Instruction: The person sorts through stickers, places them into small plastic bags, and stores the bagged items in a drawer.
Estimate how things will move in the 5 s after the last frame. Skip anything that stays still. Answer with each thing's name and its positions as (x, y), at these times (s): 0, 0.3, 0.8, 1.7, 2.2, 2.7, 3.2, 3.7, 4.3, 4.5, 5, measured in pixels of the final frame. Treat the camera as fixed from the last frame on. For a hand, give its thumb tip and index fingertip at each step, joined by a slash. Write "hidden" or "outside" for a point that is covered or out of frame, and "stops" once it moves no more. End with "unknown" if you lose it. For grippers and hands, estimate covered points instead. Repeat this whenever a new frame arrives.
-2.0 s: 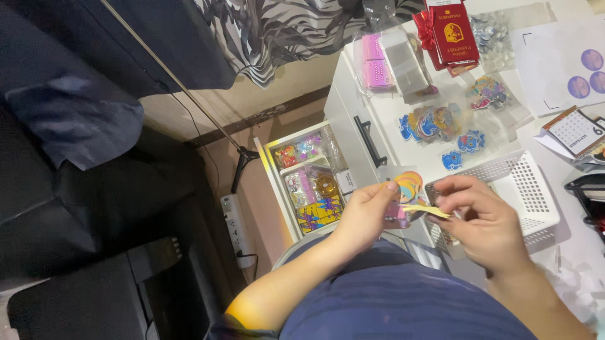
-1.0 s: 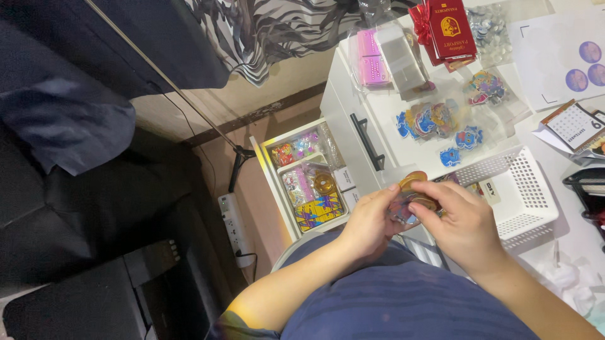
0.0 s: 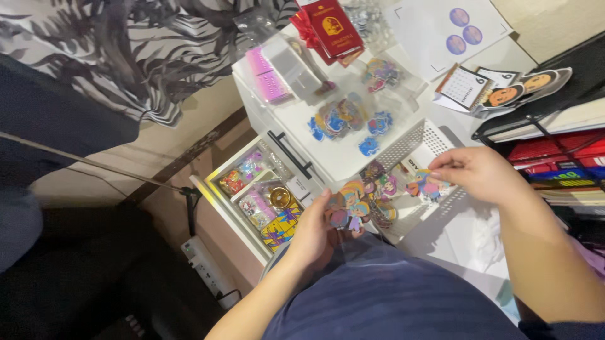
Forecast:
bunch of cartoon character stickers: (350, 208) (352, 209) (361, 204) (346, 202) (347, 203) (343, 208) (344, 202) (351, 198) (351, 195) stops
blue-haired character sticker: (425, 186) (422, 180) hidden hidden hidden (422, 174) stops
yellow-backed character sticker: hidden hidden hidden hidden hidden hidden hidden hidden (358, 198) (358, 204) (358, 212)
left hand: (329, 191)/(358, 196) (332, 189)/(358, 198) (355, 207)/(365, 211) (349, 200)/(352, 209) (349, 198)/(359, 195) (345, 194)/(352, 208) (343, 191)/(354, 193) (345, 191)/(351, 196) (344, 193)/(356, 192) (343, 192)/(355, 190) (338, 191)/(354, 193)
right hand: (433, 175)/(430, 170) (424, 170)/(422, 168) (398, 188)/(397, 176) (359, 199)/(361, 192) (358, 208)/(355, 186) (355, 213)/(352, 194) (365, 217)/(364, 210) (365, 208)/(365, 187) (362, 205)/(369, 193) (366, 207)/(368, 201) (366, 210)/(368, 214)

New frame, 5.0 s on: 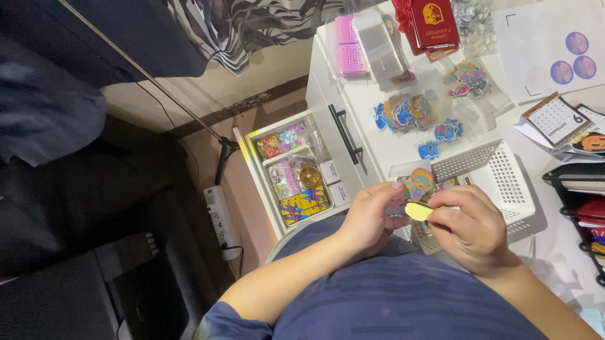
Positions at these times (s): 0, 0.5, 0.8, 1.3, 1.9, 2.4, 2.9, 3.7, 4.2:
bunch of cartoon character stickers: (412, 188) (402, 187) (398, 189) (376, 205) (378, 224) (379, 245) (379, 242) (309, 278) (293, 274)
yellow-backed character sticker: (419, 211) (422, 209) (418, 210) (396, 232) (406, 253) (385, 259) (379, 261) (306, 287) (285, 263)
small clear plastic bag: (406, 177) (394, 182) (386, 185) (375, 190) (380, 208) (382, 224) hidden hidden hidden
left hand: (401, 183)/(416, 191) (410, 182)/(420, 188) (408, 188)/(417, 187) (380, 204)/(384, 197) (382, 226)/(392, 215) (352, 227)/(395, 244) (375, 238)/(384, 229) (300, 266)/(315, 259) (295, 266)/(300, 255)
right hand: (428, 211)/(430, 216) (432, 211)/(435, 215) (430, 219)/(431, 218) (410, 237)/(419, 216) (413, 253)/(414, 247) (389, 256)/(382, 236) (393, 254)/(390, 255) (320, 286)/(322, 283) (296, 271)/(301, 257)

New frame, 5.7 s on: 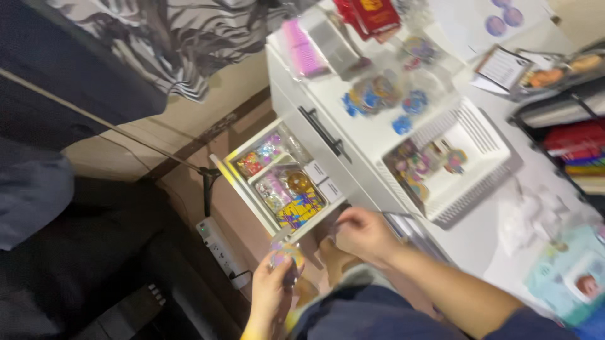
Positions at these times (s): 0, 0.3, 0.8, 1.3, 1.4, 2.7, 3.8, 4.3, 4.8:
bunch of cartoon character stickers: (285, 260) (307, 220) (340, 203) (347, 201) (354, 211) (378, 191) (399, 190) (428, 136) (417, 136)
yellow-backed character sticker: (336, 225) (436, 152) (428, 165) (428, 159) stops
left hand: (290, 256)/(290, 247) (312, 222)/(310, 212) (329, 193)/(332, 192) (330, 188)/(342, 179) (331, 189)/(349, 188) (360, 181)/(366, 174) (372, 193)/(370, 174) (291, 204)/(270, 192) (293, 205)/(294, 200)
right hand: (342, 226)/(338, 224) (443, 158)/(438, 157) (424, 160)/(428, 152) (365, 194)/(359, 187) (369, 200)/(360, 197) (390, 191)/(391, 174) (413, 185)/(411, 174) (435, 135)/(438, 126) (396, 183)/(393, 171)

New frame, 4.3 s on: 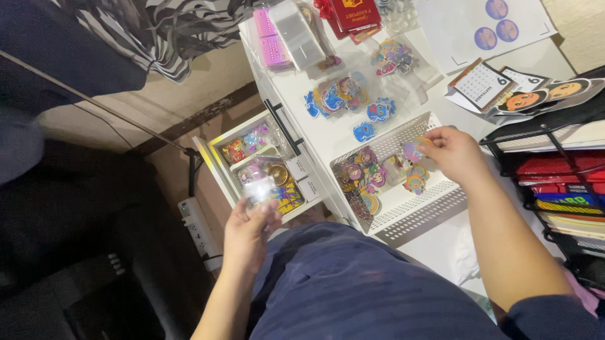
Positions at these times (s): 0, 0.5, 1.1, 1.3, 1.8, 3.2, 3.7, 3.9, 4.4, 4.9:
bunch of cartoon character stickers: (416, 149) (404, 148) stops
small clear plastic bag: (260, 193) (266, 196) (268, 196) (267, 194) (270, 193) (274, 192) (285, 199) (303, 206) (320, 201) (339, 205)
pink and orange character sticker: (371, 202) (371, 202) (371, 202) (371, 202) (371, 202) (357, 197) (362, 190) (373, 155) (339, 170) (343, 204)
left hand: (266, 205)/(250, 192) (269, 207)/(272, 202) (269, 208)/(271, 201) (272, 206)/(272, 199) (275, 206)/(274, 197) (276, 205)/(276, 196) (280, 206)/(275, 195) (294, 203)/(284, 190) (315, 211)/(306, 188) (328, 224)/(323, 195)
right hand: (423, 149)/(426, 140) (378, 194)/(377, 181) (369, 205)/(380, 200) (380, 204)/(386, 200) (371, 207)/(361, 187) (361, 200)/(357, 184) (365, 191)/(365, 177) (375, 160)/(375, 144) (336, 168)/(335, 155) (339, 202)/(334, 193)

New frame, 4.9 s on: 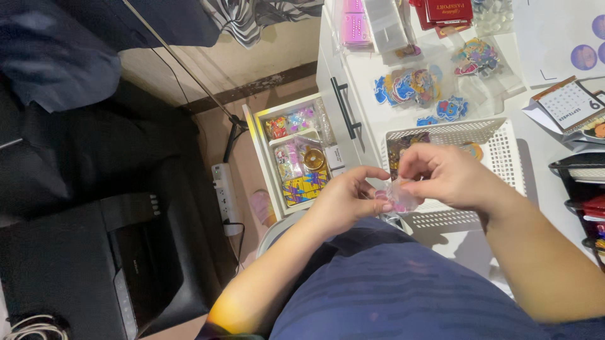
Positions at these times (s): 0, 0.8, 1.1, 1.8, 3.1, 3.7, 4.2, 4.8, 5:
small clear plastic bag: (395, 196) (374, 166) (428, 100) (455, 105) stops
pink and orange character sticker: (402, 195) (376, 166) (430, 101) (453, 108) stops
small clear plastic bag: hidden hidden hidden hidden (325, 159) (318, 173) (319, 174) (335, 177) (338, 177)
left hand: (390, 209)/(388, 181) (381, 174)/(366, 150) (350, 151)/(341, 130) (327, 159)/(324, 149) (330, 180)/(323, 170) (329, 185)/(322, 176) (331, 185)/(324, 176) (338, 182)/(340, 169) (340, 184)/(342, 173)
right hand: (403, 191)/(400, 181) (392, 176)/(394, 167) (443, 107)/(448, 108) (436, 62)/(456, 52) (425, 159)/(424, 151) (398, 160)/(401, 146) (399, 154)/(399, 143) (414, 146)/(408, 137) (396, 155)/(397, 147)

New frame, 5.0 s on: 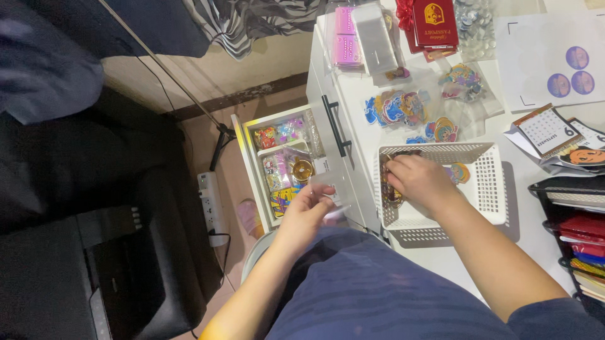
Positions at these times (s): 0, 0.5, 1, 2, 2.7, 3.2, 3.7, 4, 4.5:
small clear plastic bag: (331, 196) (340, 200) (366, 183) (371, 207) (388, 204) (384, 198) (383, 199) (375, 200) (383, 193)
pink-haired character sticker: hidden (410, 158) (367, 193) (392, 183) (394, 201) (388, 196) (379, 202) stops
left hand: (333, 203)/(334, 192) (350, 194)/(346, 189) (375, 178)/(371, 182) (382, 203)/(375, 201) (390, 212)/(381, 206) (378, 201)/(375, 197) (383, 196)/(383, 190) (370, 184)/(376, 188) (370, 198)/(369, 187)
right hand: (388, 173)/(389, 165) (411, 164)/(415, 158) (372, 204)/(369, 196) (399, 179)/(400, 169) (397, 195)/(392, 190) (391, 191)/(391, 182) (390, 198)/(384, 193) (391, 198)/(381, 189) (424, 199)/(397, 202)

